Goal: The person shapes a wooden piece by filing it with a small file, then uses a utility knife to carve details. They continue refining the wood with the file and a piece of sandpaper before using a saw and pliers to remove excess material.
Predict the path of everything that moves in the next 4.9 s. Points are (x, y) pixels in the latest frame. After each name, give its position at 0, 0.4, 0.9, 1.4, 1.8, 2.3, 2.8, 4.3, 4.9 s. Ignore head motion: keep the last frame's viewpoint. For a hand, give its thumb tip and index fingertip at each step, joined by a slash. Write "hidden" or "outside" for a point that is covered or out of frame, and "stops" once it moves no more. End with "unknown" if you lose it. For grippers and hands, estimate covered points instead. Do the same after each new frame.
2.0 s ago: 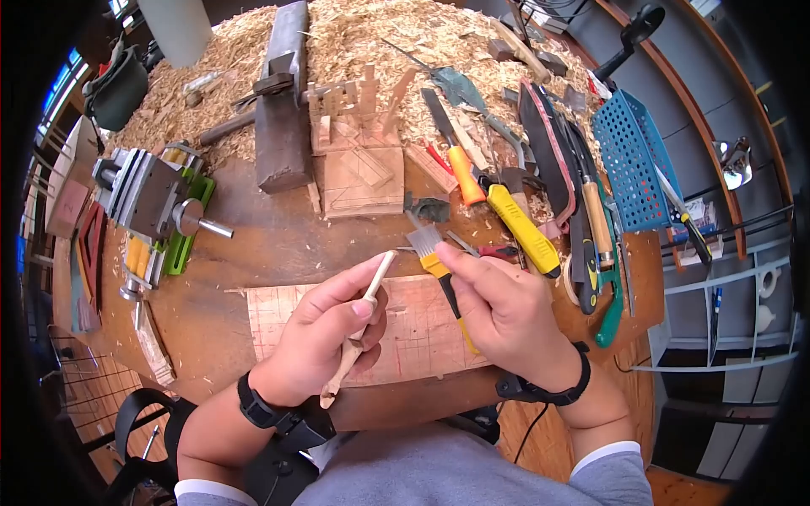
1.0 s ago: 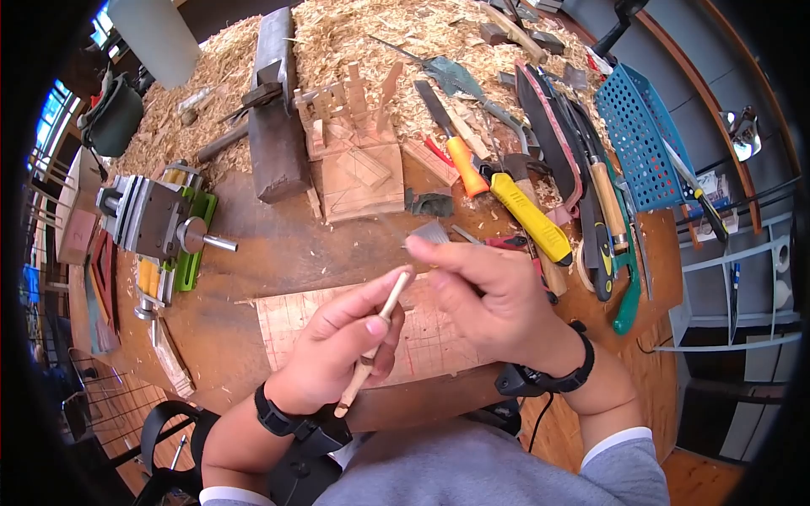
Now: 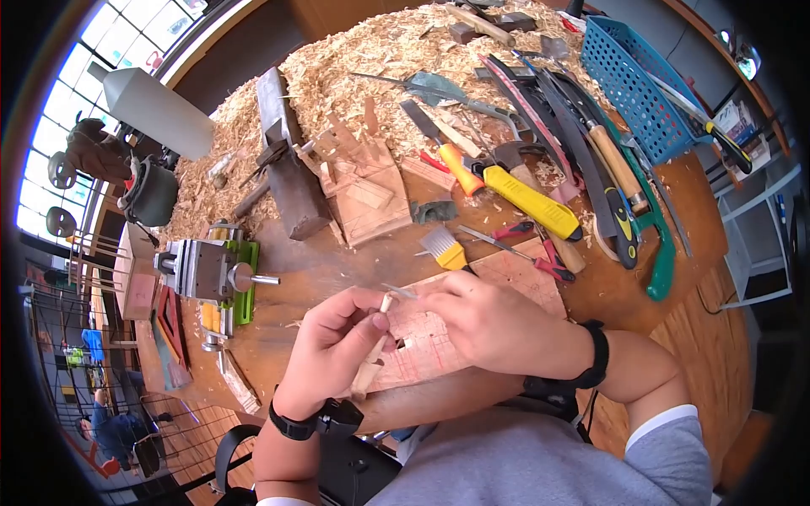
slender carved wooden stick: (375, 344) (396, 323) (394, 329) (359, 326) (343, 301) (341, 313) (336, 327) (339, 292) (361, 332)
needle file with red and black handle: (424, 302) (425, 312) (444, 318) stops
yellow utility knife: (526, 200) (526, 200) (525, 200) (496, 220) (426, 311) (418, 319) (411, 330) (509, 174) (529, 189)
left hand: (386, 321)/(391, 312) (396, 332)/(399, 318) (388, 347)/(392, 323) (361, 338)/(365, 326) (345, 310)/(347, 293) (371, 345)/(353, 311) (372, 350)/(347, 325) (338, 303)/(353, 283) (354, 342)/(357, 333)
right hand: (453, 321)/(426, 301) (450, 330)/(433, 310) (547, 232)/(543, 202) (491, 245)/(478, 197) (388, 351)/(378, 279) (382, 353)/(372, 282) (381, 360)/(366, 292) (497, 185)/(491, 152) (529, 281)/(523, 254)

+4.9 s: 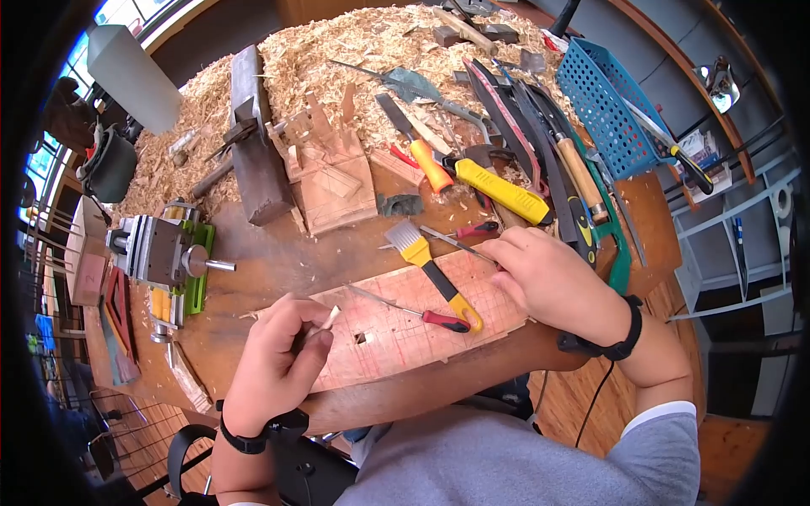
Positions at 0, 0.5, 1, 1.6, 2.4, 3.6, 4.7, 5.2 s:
slender carved wooden stick: (325, 324) (352, 315) (346, 309) (332, 312) (328, 307) (332, 290) stops
flat needle file with red handle: (485, 258) (393, 326) (375, 313) (382, 298) (382, 311) (368, 301) (363, 305) (360, 302)
left hand: (317, 334)/(322, 325) (351, 323)/(363, 312) (340, 319)/(363, 307) (335, 329)/(336, 313) (326, 325)/(325, 302) (326, 315)/(333, 291) stops
right hand: (496, 277)/(491, 252) (425, 358)/(380, 309) (414, 341)/(363, 293) (407, 326)/(364, 283) (400, 328)/(376, 297) (395, 328)/(363, 300) (392, 322)/(359, 300) (392, 316)/(363, 299)

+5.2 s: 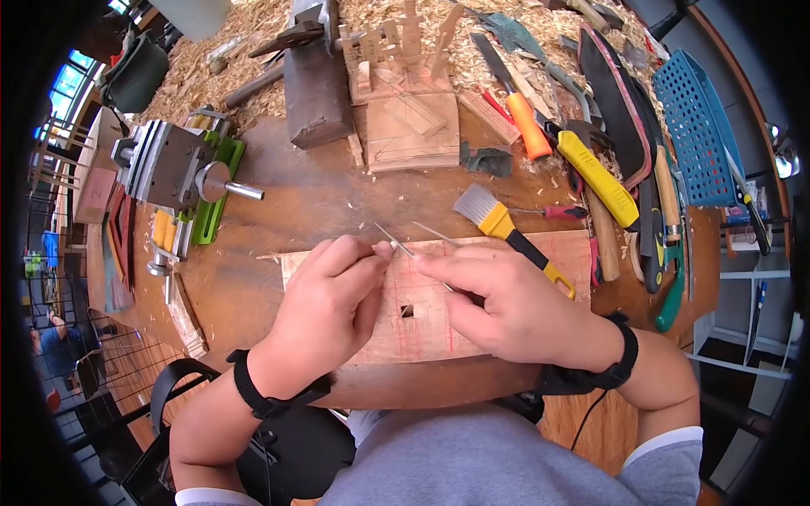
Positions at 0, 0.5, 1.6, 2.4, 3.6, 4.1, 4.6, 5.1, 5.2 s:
flat needle file with red handle: (438, 280) (439, 278) (450, 300) (432, 306) (433, 312) (439, 312) (440, 302) (459, 309) (459, 308)
right hand: (460, 298)/(427, 269) (462, 298)/(422, 260) (460, 320)/(427, 278) (435, 334)/(415, 283) (436, 340)/(418, 289) (444, 342)/(424, 288) (446, 329)/(422, 275) (466, 334)/(443, 285) (468, 330)/(444, 284)

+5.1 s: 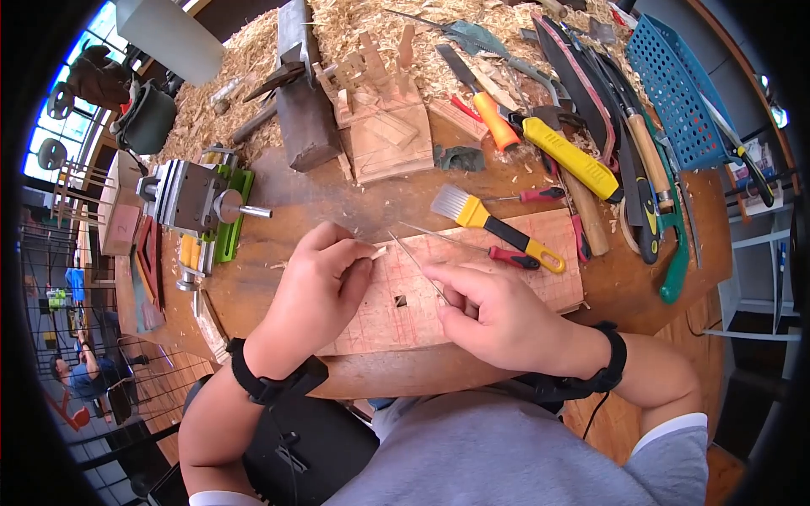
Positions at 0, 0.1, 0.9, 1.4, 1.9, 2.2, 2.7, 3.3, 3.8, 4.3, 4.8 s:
slender carved wooden stick: (376, 254) (372, 249) (373, 243) stops
flat needle file with red handle: (440, 292) (440, 291) (434, 267) (422, 281) (424, 281) (420, 280) stops
right hand: (449, 314)/(426, 272) (450, 310)/(426, 271) (442, 295)/(414, 255) (428, 295)/(397, 257) (429, 296)/(397, 259) (425, 294)/(393, 257) (427, 293)/(393, 258) (427, 288)/(397, 258) (427, 296)/(395, 258) (429, 295)/(396, 260) (431, 292)/(402, 257)

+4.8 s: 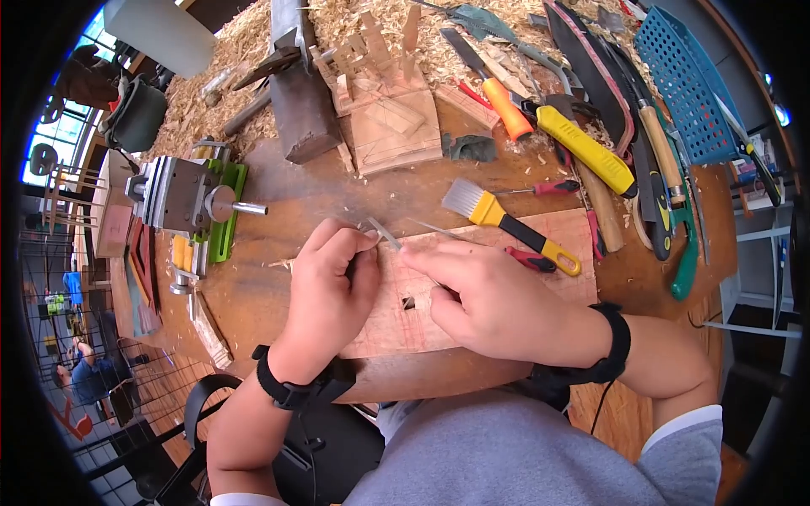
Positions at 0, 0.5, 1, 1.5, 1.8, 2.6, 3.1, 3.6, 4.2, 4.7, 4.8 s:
slender carved wooden stick: (376, 238) (377, 238) (377, 239) (379, 240) (380, 239) (383, 249) (389, 254) stops
flat needle file with red handle: (428, 276) (427, 269) (426, 277) (442, 267) (442, 257) (448, 295) (448, 295) (452, 298) (445, 291) (447, 285) (454, 304)
left hand: (366, 254)/(370, 244) (366, 252)/(370, 244) (371, 251)/(365, 248) (371, 251)/(366, 247) (369, 250)/(366, 247) (375, 262)/(376, 253) (379, 263)/(379, 256) stops
right hand: (443, 294)/(411, 256) (440, 285)/(409, 248) (442, 297)/(412, 260) (448, 277)/(416, 254) (453, 270)/(417, 249) (464, 314)/(433, 276) (462, 308)/(429, 274) (461, 313)/(427, 274) (460, 307)/(426, 270) (462, 311)/(420, 272) (468, 318)/(433, 280)

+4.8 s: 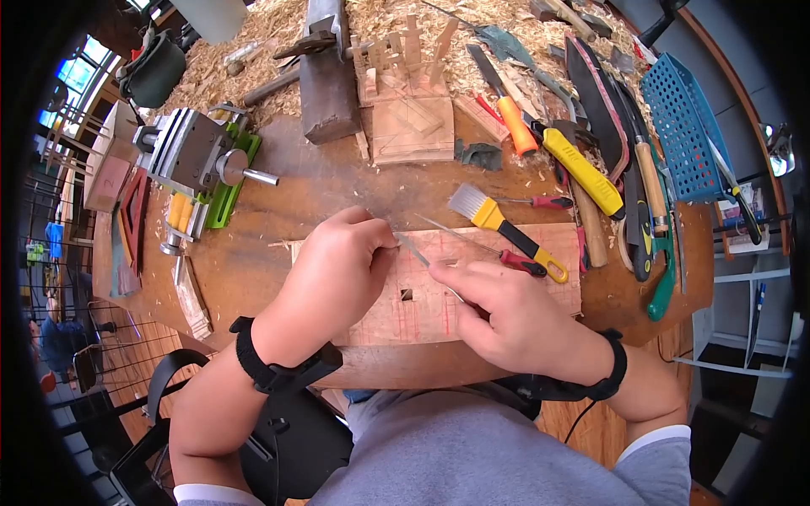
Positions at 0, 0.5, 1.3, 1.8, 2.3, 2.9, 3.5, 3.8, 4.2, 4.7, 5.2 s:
slender carved wooden stick: (397, 244) (398, 242) (397, 231) (395, 232) (397, 230) (401, 239) (404, 238) (404, 237) (399, 228) (380, 257) (387, 246)
flat needle file with red handle: (453, 292) (439, 281) (454, 288) (447, 280) (447, 284) (454, 281) (447, 277) (432, 261) (427, 271) (450, 276) (454, 279)
left hand: (385, 252)/(384, 245) (385, 249)/(386, 242) (387, 239)/(385, 234) (385, 241)/(384, 236) (387, 240)/(384, 234) (390, 249)/(388, 241) (396, 247)/(391, 240) (395, 245)/(391, 238) (393, 237)/(389, 229) (395, 236)/(400, 246) (396, 245)/(399, 247)
right hand: (465, 307)/(436, 268) (450, 306)/(429, 264) (460, 305)/(438, 260) (454, 293)/(429, 252) (456, 302)/(433, 263) (466, 305)/(446, 259) (456, 298)/(435, 252) (443, 282)/(422, 237) (440, 289)/(420, 248) (468, 300)/(439, 248) (473, 300)/(441, 252)

